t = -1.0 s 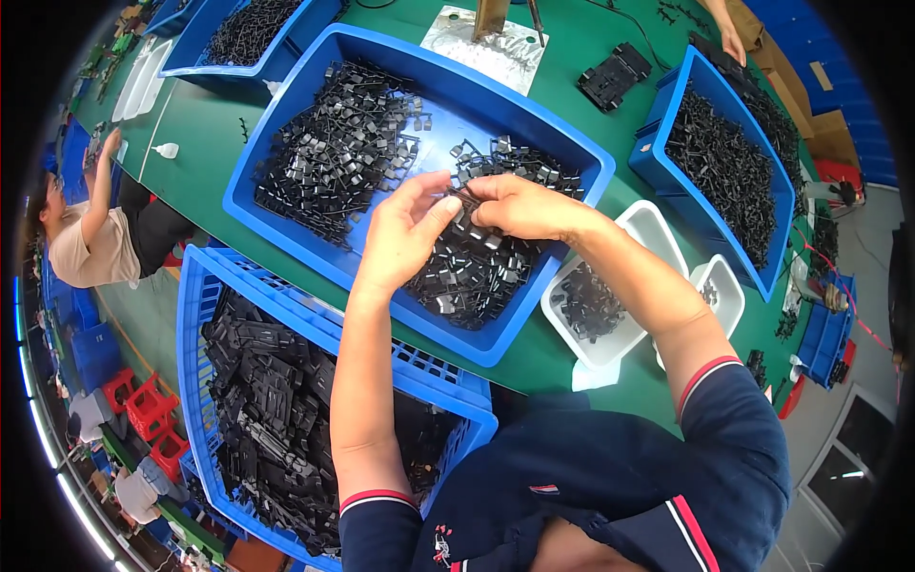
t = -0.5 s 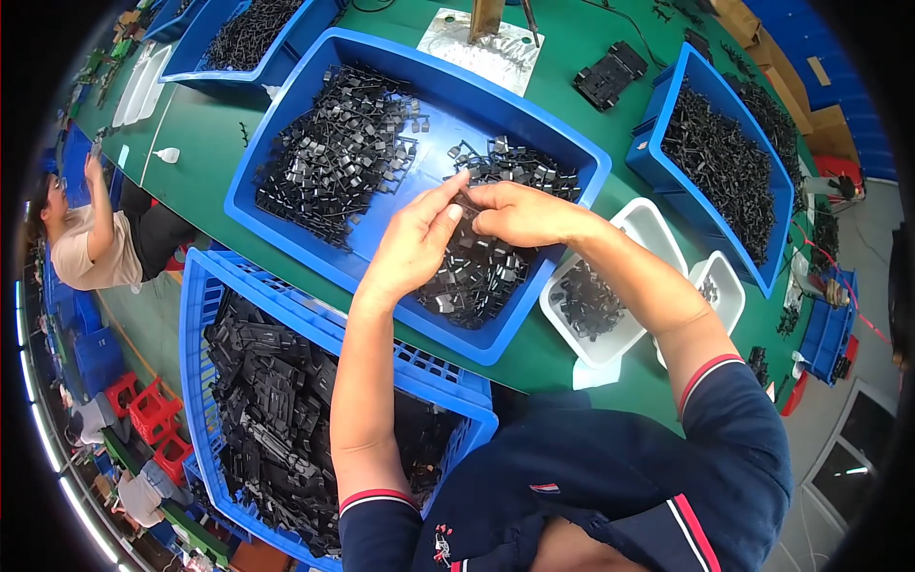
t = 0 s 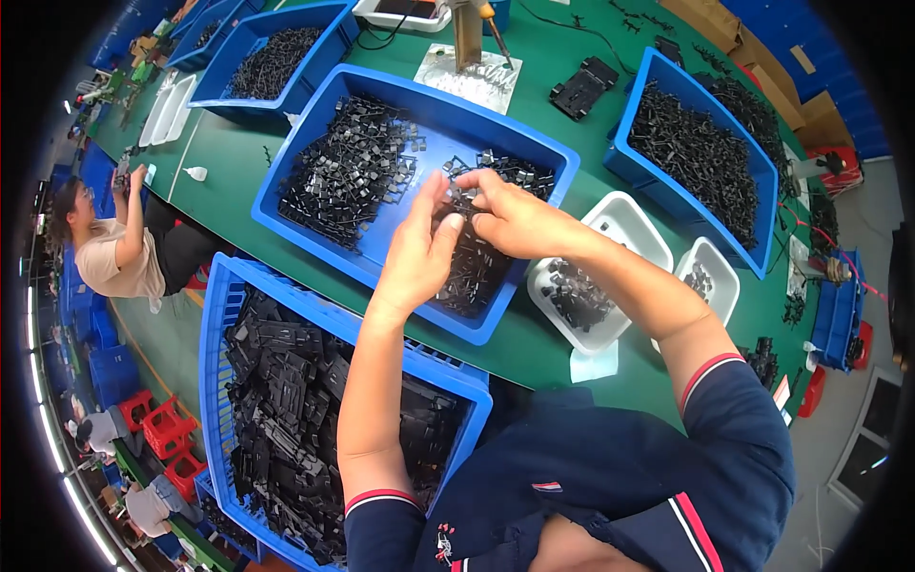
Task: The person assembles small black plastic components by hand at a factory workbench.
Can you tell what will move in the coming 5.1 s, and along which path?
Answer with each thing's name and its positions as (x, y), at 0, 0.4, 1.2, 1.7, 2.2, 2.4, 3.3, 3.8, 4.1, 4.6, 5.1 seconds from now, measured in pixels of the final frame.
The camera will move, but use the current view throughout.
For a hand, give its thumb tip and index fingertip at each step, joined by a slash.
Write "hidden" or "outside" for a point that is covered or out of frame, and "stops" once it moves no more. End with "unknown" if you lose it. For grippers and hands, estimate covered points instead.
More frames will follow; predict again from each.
bunch of small black plastic parts on sprues: (460, 204) (526, 263) (694, 427) (720, 394) (737, 368) (734, 357) (719, 329) (720, 347) (757, 322) (741, 324) (730, 322)
left hand: (458, 221)/(443, 173) (537, 279)/(530, 274) (687, 440)/(655, 453) (681, 512)/(663, 511) (708, 322)/(710, 337) (720, 321)/(713, 342) (725, 336)/(707, 337) (729, 349)/(708, 345) (721, 375)/(705, 377) (685, 329)/(673, 320) (727, 296)/(705, 315)
right hand: (484, 219)/(463, 185) (550, 275)/(545, 244) (699, 450)/(691, 443) (746, 444)/(742, 445) (744, 344)/(733, 370) (745, 328)/(725, 347) (730, 313)/(716, 322) (738, 298)/(721, 317) (775, 306)/(763, 312) (768, 294)/(756, 307) (757, 286)/(743, 300)

